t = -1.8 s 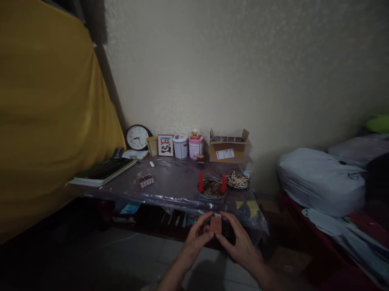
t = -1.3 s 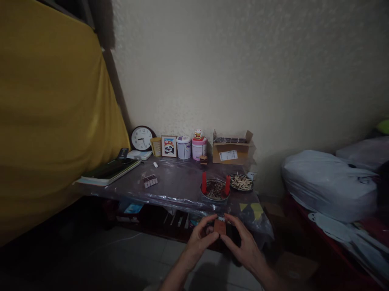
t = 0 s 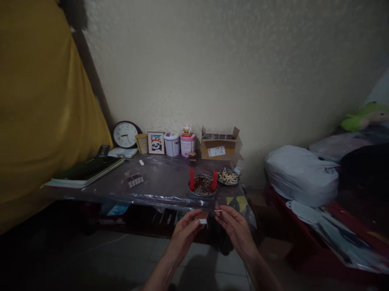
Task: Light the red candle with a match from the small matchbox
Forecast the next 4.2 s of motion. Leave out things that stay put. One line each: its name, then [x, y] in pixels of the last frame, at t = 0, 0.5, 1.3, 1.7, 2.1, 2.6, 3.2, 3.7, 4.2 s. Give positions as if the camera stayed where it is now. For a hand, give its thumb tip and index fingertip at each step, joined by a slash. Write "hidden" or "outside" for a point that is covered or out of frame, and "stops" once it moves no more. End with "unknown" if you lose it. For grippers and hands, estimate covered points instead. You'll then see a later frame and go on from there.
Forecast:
small matchbox: [202, 217] [203, 217] [208, 215] [208, 214] [209, 215] [196, 217] [185, 219] stops
wooden match: [218, 211] [214, 213] [214, 214] [215, 214] [222, 214] [235, 202] [234, 203] [232, 203] [227, 193]
left hand: [198, 219]/[201, 211] [199, 220]/[201, 212] [202, 214]/[203, 211] [203, 214]/[204, 211] [206, 216]/[205, 213] [194, 218]/[194, 214] [183, 220]/[182, 215] stops
right hand: [223, 211]/[221, 208] [217, 214]/[216, 210] [219, 215]/[215, 213] [222, 219]/[217, 214] [226, 223]/[221, 218] [240, 208]/[237, 207] [240, 207]/[236, 206] [236, 205]/[233, 205] [233, 196]/[231, 195]

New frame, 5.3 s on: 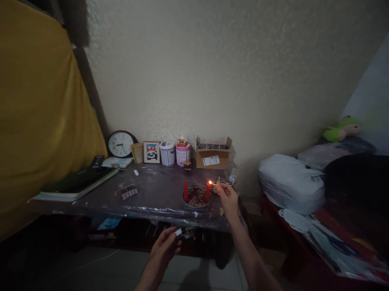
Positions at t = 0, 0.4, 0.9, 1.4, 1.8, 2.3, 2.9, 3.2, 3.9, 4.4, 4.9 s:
small matchbox: [178, 232] [178, 231] [178, 232] [178, 231] [178, 232] [179, 232] [179, 232] [179, 233] [180, 234] [181, 235] [185, 238]
wooden match: [213, 184] [212, 183] [212, 183] [213, 182] [232, 175] [229, 193] [232, 195] [230, 198] [227, 196] [217, 182] [211, 186]
left hand: [176, 234]/[175, 229] [175, 233]/[175, 228] [174, 233]/[175, 228] [175, 232]/[175, 228] [175, 233]/[175, 229] [176, 232]/[176, 229] [176, 233]/[176, 229] [177, 233]/[176, 230] [177, 234]/[178, 230] [178, 232]/[179, 231] [181, 236]/[182, 234]
right hand: [218, 186]/[218, 186] [217, 185]/[216, 185] [217, 185]/[216, 184] [218, 184]/[218, 184] [238, 179]/[234, 181] [240, 191]/[241, 195] [238, 197]/[238, 199] [235, 198]/[235, 199] [231, 196]/[230, 197] [219, 185]/[218, 185] [220, 206]/[219, 209]

